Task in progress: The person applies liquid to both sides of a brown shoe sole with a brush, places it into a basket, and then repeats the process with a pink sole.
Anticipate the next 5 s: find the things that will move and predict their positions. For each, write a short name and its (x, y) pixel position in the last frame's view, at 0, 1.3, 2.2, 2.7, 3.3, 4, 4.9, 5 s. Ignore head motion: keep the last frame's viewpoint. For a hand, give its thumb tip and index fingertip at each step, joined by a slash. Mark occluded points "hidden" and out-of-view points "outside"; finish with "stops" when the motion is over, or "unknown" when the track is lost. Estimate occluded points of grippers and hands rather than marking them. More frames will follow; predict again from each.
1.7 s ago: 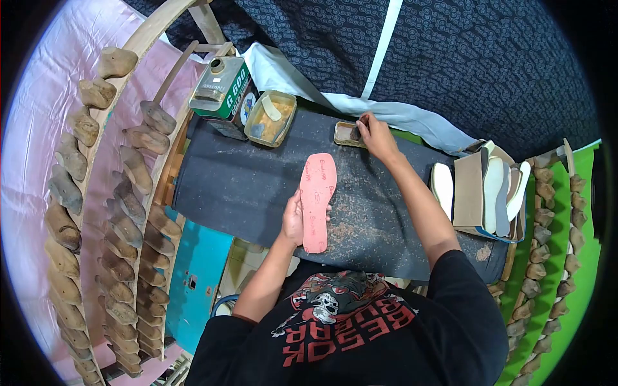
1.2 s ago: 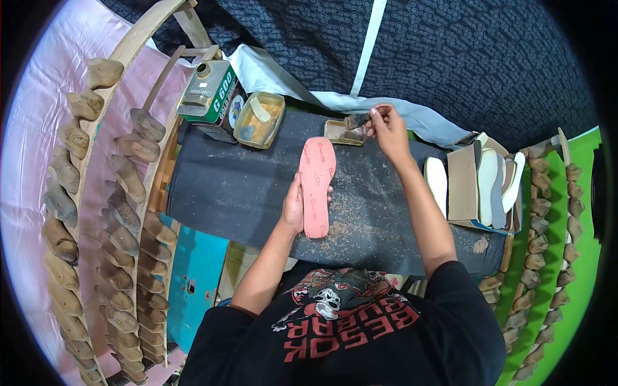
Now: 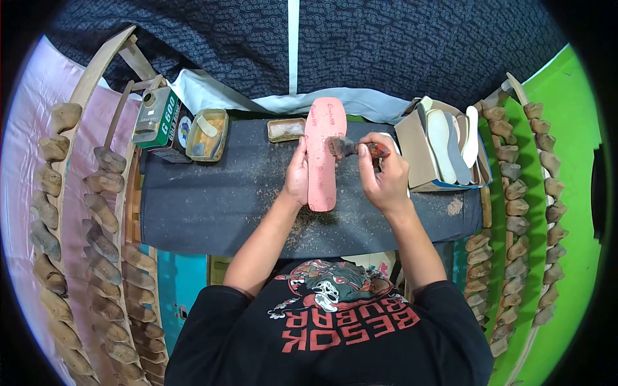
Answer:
pink shoe sole with grey reverse: (323, 154) (320, 142) (335, 145) (341, 151) (343, 149) (337, 145) stops
brush with red-orange handle: (355, 149) (344, 189) (367, 143) (375, 148) (384, 163) (377, 196) (376, 170) (363, 184)
left hand: (301, 137)/(329, 133) (298, 127)/(326, 124) (310, 129)/(336, 120) (317, 131)/(347, 127) (320, 130)/(349, 126) (315, 128)/(345, 128) stops
right hand: (360, 151)/(364, 141) (350, 183)/(354, 178) (378, 140)/(382, 137) (384, 148)/(388, 142) (392, 161)/(397, 157) (389, 187)/(391, 184) (384, 170)/(389, 163) (370, 183)/(375, 177)

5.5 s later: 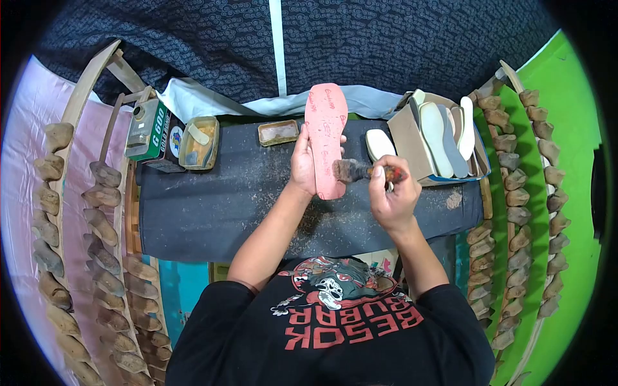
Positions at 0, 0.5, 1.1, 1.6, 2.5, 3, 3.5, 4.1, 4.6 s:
pink shoe sole with grey reverse: (326, 141) (330, 140) (336, 148) (337, 153) (335, 165) (331, 176) (318, 193) (252, 209) (236, 199)
brush with red-orange handle: (365, 172) (360, 174) (348, 172) (364, 148) (374, 131) (367, 132) (352, 137) (291, 124) (293, 130)
left hand: (302, 127)/(333, 125) (303, 126)/(336, 124) (312, 131)/(344, 131) (312, 132)/(343, 125) (313, 145)/(344, 143) (309, 160)/(338, 158) (298, 180)/(325, 177) (231, 202)/(255, 194) (218, 190)/(238, 181)
right hand: (371, 172)/(377, 165) (366, 170)/(370, 165) (353, 170)/(359, 164) (374, 149)/(377, 141) (388, 129)/(391, 123) (375, 132)/(376, 124) (358, 134)/(358, 129) (296, 119)/(295, 118) (309, 125)/(313, 124)

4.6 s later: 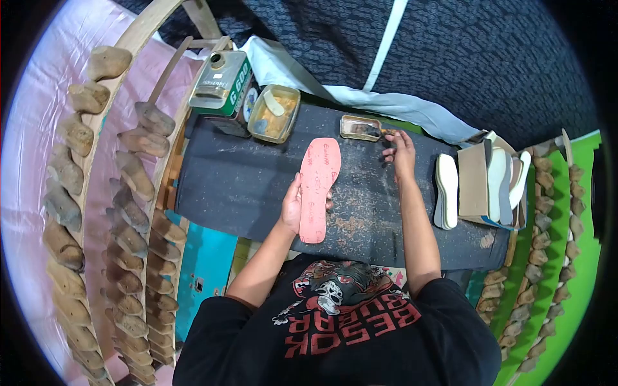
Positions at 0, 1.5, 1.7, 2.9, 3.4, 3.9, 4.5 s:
pink shoe sole with grey reverse: (317, 189) (387, 213) (370, 224) (284, 317) (297, 349) (272, 353) (271, 331)
left hand: (298, 174)/(324, 170) (352, 208)/(364, 209) (334, 234)/(350, 231) (259, 351)/(266, 339) (286, 376)/(288, 366) (250, 372)/(251, 364) (256, 344)/(256, 342)
right hand: (398, 133)/(398, 131) (431, 191)/(415, 196) (410, 198)/(397, 204) (279, 309)/(291, 312) (287, 348)/(292, 342) (285, 362)/(279, 355) (276, 333)/(267, 331)

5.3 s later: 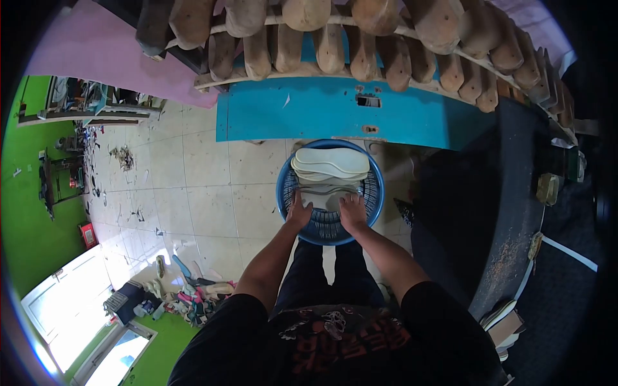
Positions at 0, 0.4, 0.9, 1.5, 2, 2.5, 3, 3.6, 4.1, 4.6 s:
left hand: (310, 202)/(294, 187) (317, 210)/(307, 190) (335, 220)/(321, 195) (325, 224)/(322, 194) (318, 232)/(317, 206) (288, 234)/(291, 216) (331, 229)/(334, 230) (418, 277)/(417, 278) (476, 299)/(474, 301) (499, 302)/(497, 304)
right hand: (343, 209)/(343, 202) (350, 216)/(348, 201) (348, 226)/(341, 206) (346, 224)/(340, 204) (369, 220)/(368, 205) (380, 252)/(385, 241) (376, 304)/(382, 300) (425, 301)/(428, 292) (475, 312)/(478, 307) (500, 314)/(502, 312)

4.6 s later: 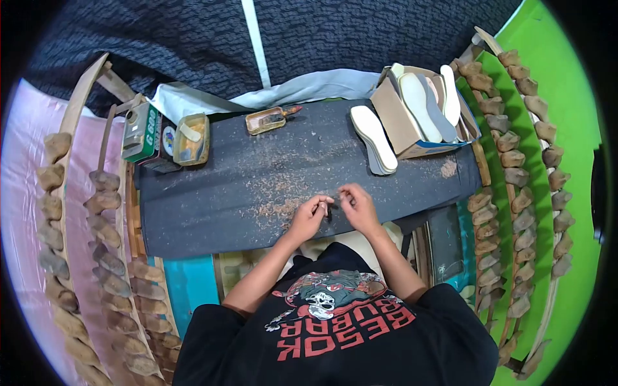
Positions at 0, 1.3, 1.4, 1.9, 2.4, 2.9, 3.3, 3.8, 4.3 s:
brown shoe sole with white reverse: (374, 137) (353, 136) (344, 138) (311, 166) (276, 181) stops
left hand: (325, 206)/(331, 202) (353, 123)/(351, 121) (345, 127)/(343, 123) (309, 159)/(305, 151) (269, 175)/(269, 167) (260, 180)/(261, 173) (264, 178)/(266, 170) stops
right hand: (344, 196)/(342, 191) (374, 158)/(371, 165) (361, 166)/(360, 172) (335, 148)/(335, 146) (286, 108)/(287, 111) (264, 101)/(269, 103) (272, 98)/(276, 97) (268, 101)/(271, 101) (266, 104)/(269, 103)

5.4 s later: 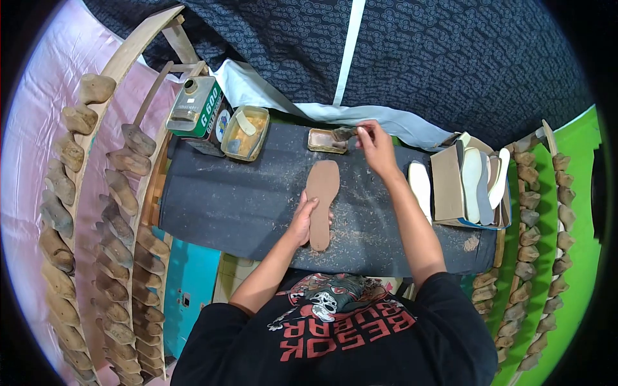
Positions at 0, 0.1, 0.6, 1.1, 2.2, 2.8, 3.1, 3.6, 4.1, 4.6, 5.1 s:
brush with red-orange handle: (351, 132) (358, 137) (366, 164) (369, 160) (360, 167) (371, 159) (372, 165) (363, 168) (361, 164) (351, 169) (361, 177)
brown shoe sole with white reverse: (321, 204) (321, 198) (336, 196) (336, 195) (340, 194) stops
left hand: (318, 199)/(320, 188) (316, 192)/(319, 182) (323, 187)/(331, 173) (324, 188)/(330, 171) (328, 187)/(335, 169) stops
right hand: (360, 130)/(360, 127) (365, 136)/(364, 132) (367, 174)/(367, 166) (378, 157)/(381, 153) (363, 165)/(368, 161) (380, 156)/(382, 153) (375, 164)/(379, 159) (364, 170)/(368, 162) (365, 164)/(369, 157) (356, 170)/(358, 162) (364, 179)/(367, 171)

